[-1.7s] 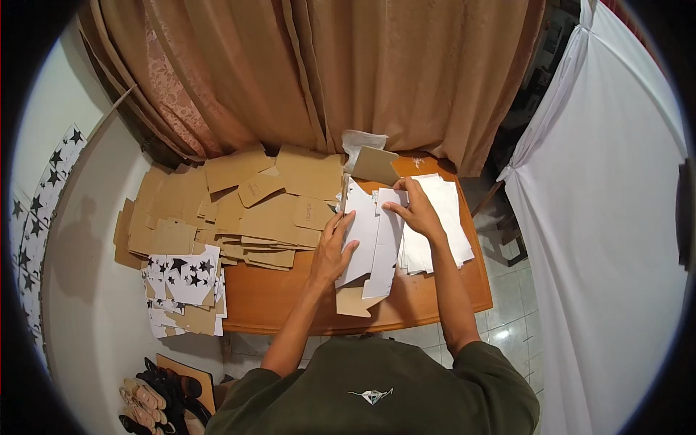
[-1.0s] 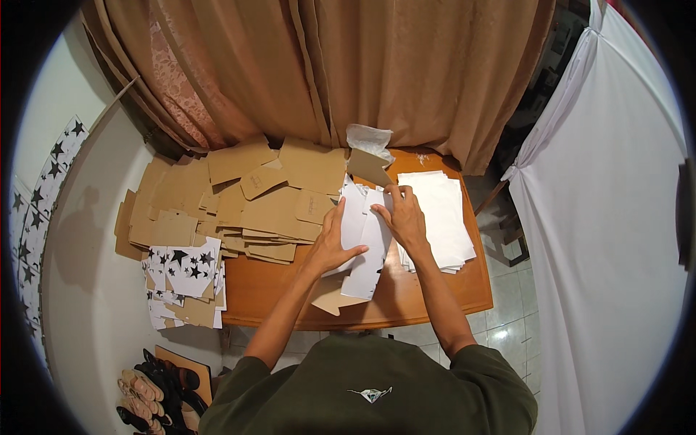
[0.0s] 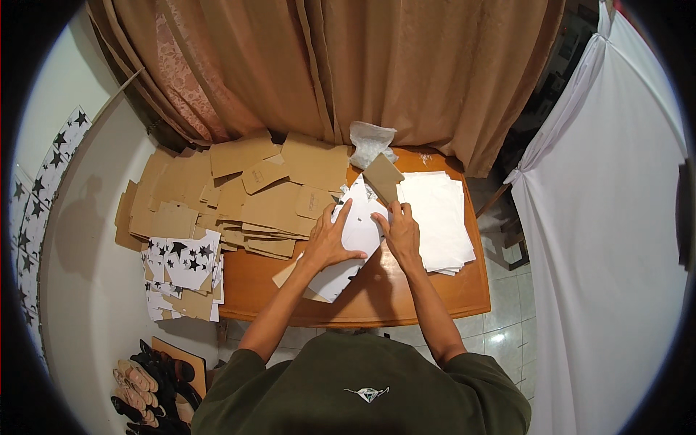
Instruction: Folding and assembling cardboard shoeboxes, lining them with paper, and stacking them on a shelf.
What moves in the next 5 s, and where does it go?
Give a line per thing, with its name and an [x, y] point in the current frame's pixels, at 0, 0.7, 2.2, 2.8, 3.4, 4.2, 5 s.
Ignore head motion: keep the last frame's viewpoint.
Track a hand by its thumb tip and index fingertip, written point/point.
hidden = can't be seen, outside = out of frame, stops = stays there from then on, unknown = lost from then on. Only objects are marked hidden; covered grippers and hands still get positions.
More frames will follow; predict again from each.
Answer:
star-patterned cardboard shoebox: [346, 237] [348, 262] [353, 272] [349, 272] [350, 273] [344, 274] [348, 270]
left hand: [366, 260]/[349, 199] [364, 285]/[365, 232] [367, 281]/[370, 258] [371, 283]/[363, 257] [371, 291]/[371, 266] [308, 273]/[276, 261] [321, 273]/[306, 257]
right hand: [374, 214]/[391, 209] [380, 251]/[397, 255] [386, 280]/[401, 264] [383, 269]/[385, 251] [383, 264]/[388, 244] [378, 274]/[395, 250] [379, 275]/[390, 249]

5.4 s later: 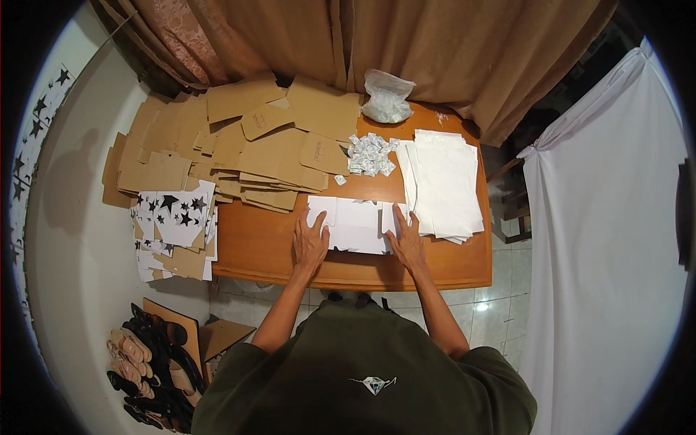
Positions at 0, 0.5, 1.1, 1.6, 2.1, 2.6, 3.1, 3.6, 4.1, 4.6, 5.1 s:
left hand: [326, 226]/[322, 211] [334, 225]/[341, 207] [334, 221]/[336, 209] [333, 220]/[336, 208] [333, 219]/[335, 209] [349, 234]/[346, 210] [366, 255]/[369, 226] [365, 256]/[372, 229] [366, 256]/[374, 230] [368, 256]/[375, 229] [368, 252]/[369, 223]

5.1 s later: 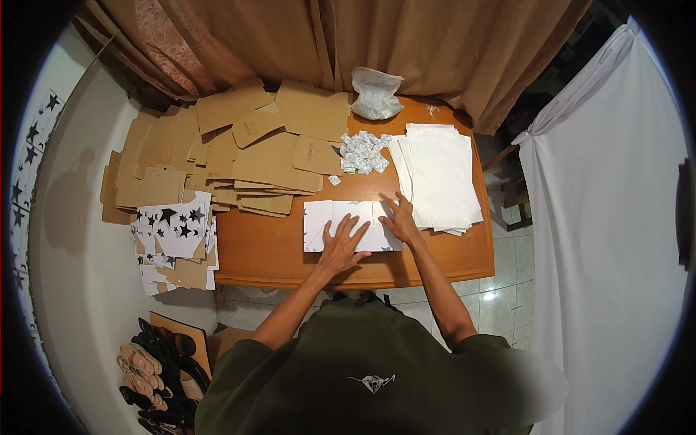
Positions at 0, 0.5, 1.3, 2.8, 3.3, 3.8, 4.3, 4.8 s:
star-patterned cardboard shoebox: [352, 225] [355, 223] [354, 194] [354, 218] [353, 217] [354, 210] stops
left hand: [365, 251]/[364, 222] [326, 228]/[298, 214] [313, 232]/[292, 211] [322, 253]/[309, 230] [317, 247]/[311, 232] [343, 236]/[330, 213] [429, 224]/[424, 210] [432, 229]/[432, 222]
right hand: [378, 221]/[383, 196] [388, 216]/[400, 208] [400, 226]/[420, 195] [385, 248]/[399, 223] [387, 241]/[399, 223] [404, 238]/[424, 220] [443, 227]/[457, 213] [444, 223]/[449, 213]

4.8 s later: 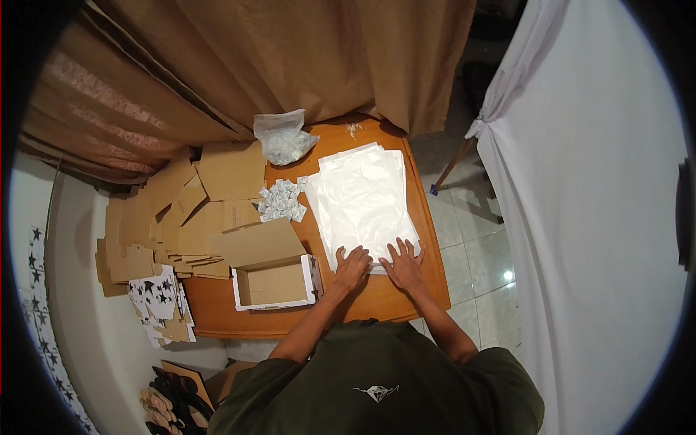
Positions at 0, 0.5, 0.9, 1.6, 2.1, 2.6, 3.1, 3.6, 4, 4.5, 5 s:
white lining paper sheet: [367, 207] [370, 209] [319, 253] [279, 253] [278, 273] [270, 281] [288, 279] [298, 285] [295, 287] [294, 285] [278, 285]
left hand: [370, 267]/[370, 259] [343, 228]/[349, 224] [285, 290]/[295, 294] [197, 280]/[202, 272] [235, 285]/[233, 276] [244, 285]/[240, 277] [285, 295]/[281, 265] [288, 303]/[289, 266] [284, 303]/[286, 270] [280, 299]/[282, 275] [257, 273]/[248, 251]
right hand: [381, 260]/[390, 245] [428, 215]/[422, 206] [392, 211]/[365, 231] [330, 266]/[339, 251] [330, 282]/[337, 276] [313, 284]/[309, 269] [307, 278]/[294, 265] [312, 281]/[298, 266] [310, 283]/[298, 271] [312, 285]/[306, 274] [306, 264]/[301, 238]

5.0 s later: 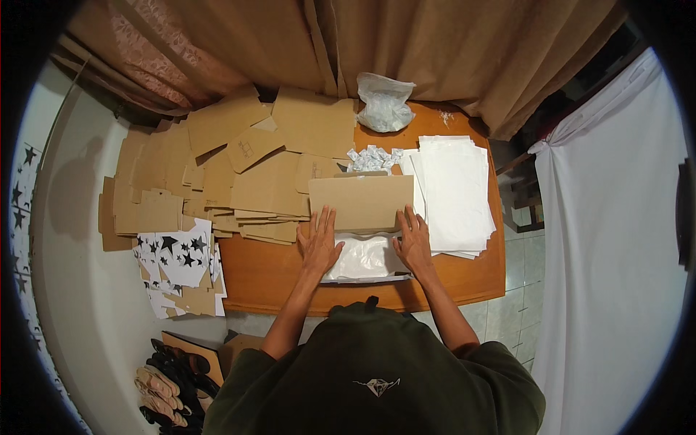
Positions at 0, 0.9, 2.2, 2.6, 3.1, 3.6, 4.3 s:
star-patterned cardboard shoebox: [363, 235] [301, 263] [276, 271] stops
white lining paper sheet: [364, 257] [313, 273] [285, 286] stops
small silica gel packet: hidden hidden hidden hidden [385, 179] [355, 232] [266, 317]
left hand: [339, 241]/[334, 215] [275, 293]/[266, 280] [354, 231]/[348, 224] [370, 198]/[367, 190] [376, 197]/[374, 190] [357, 238]/[354, 234] [279, 291]/[270, 285]
right hand: [397, 238]/[401, 210] [360, 246]/[356, 228] [378, 236]/[379, 226] [383, 197]/[383, 187] [384, 196]/[384, 192] [362, 232]/[361, 228] [294, 272]/[291, 263]

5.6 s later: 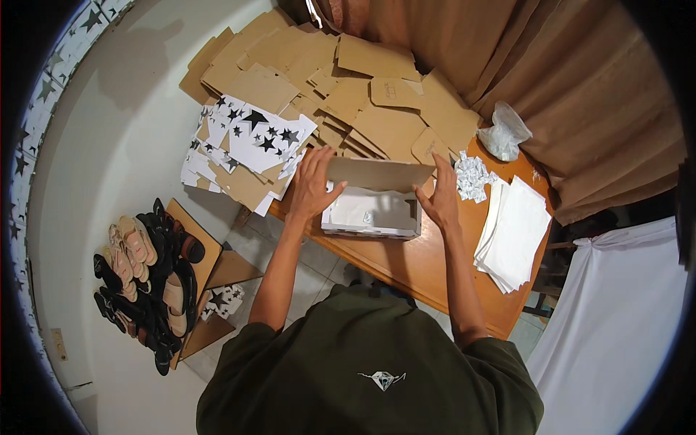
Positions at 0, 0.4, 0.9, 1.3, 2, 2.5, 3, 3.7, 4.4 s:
left hand: [341, 177]/[329, 153] [347, 204]/[346, 190] [350, 230]/[359, 219] [347, 230]/[360, 221] [360, 238]/[363, 230] [362, 234]/[362, 231] [362, 235]/[361, 233] [363, 235]/[365, 228] [408, 251]/[379, 237]
right hand: [418, 182]/[438, 155] [388, 205]/[397, 186] [384, 228]/[384, 218] [384, 227]/[383, 223] [380, 235]/[380, 227] [380, 241]/[375, 231] [377, 241]/[373, 230] [379, 234]/[376, 220] [412, 199]/[408, 187]

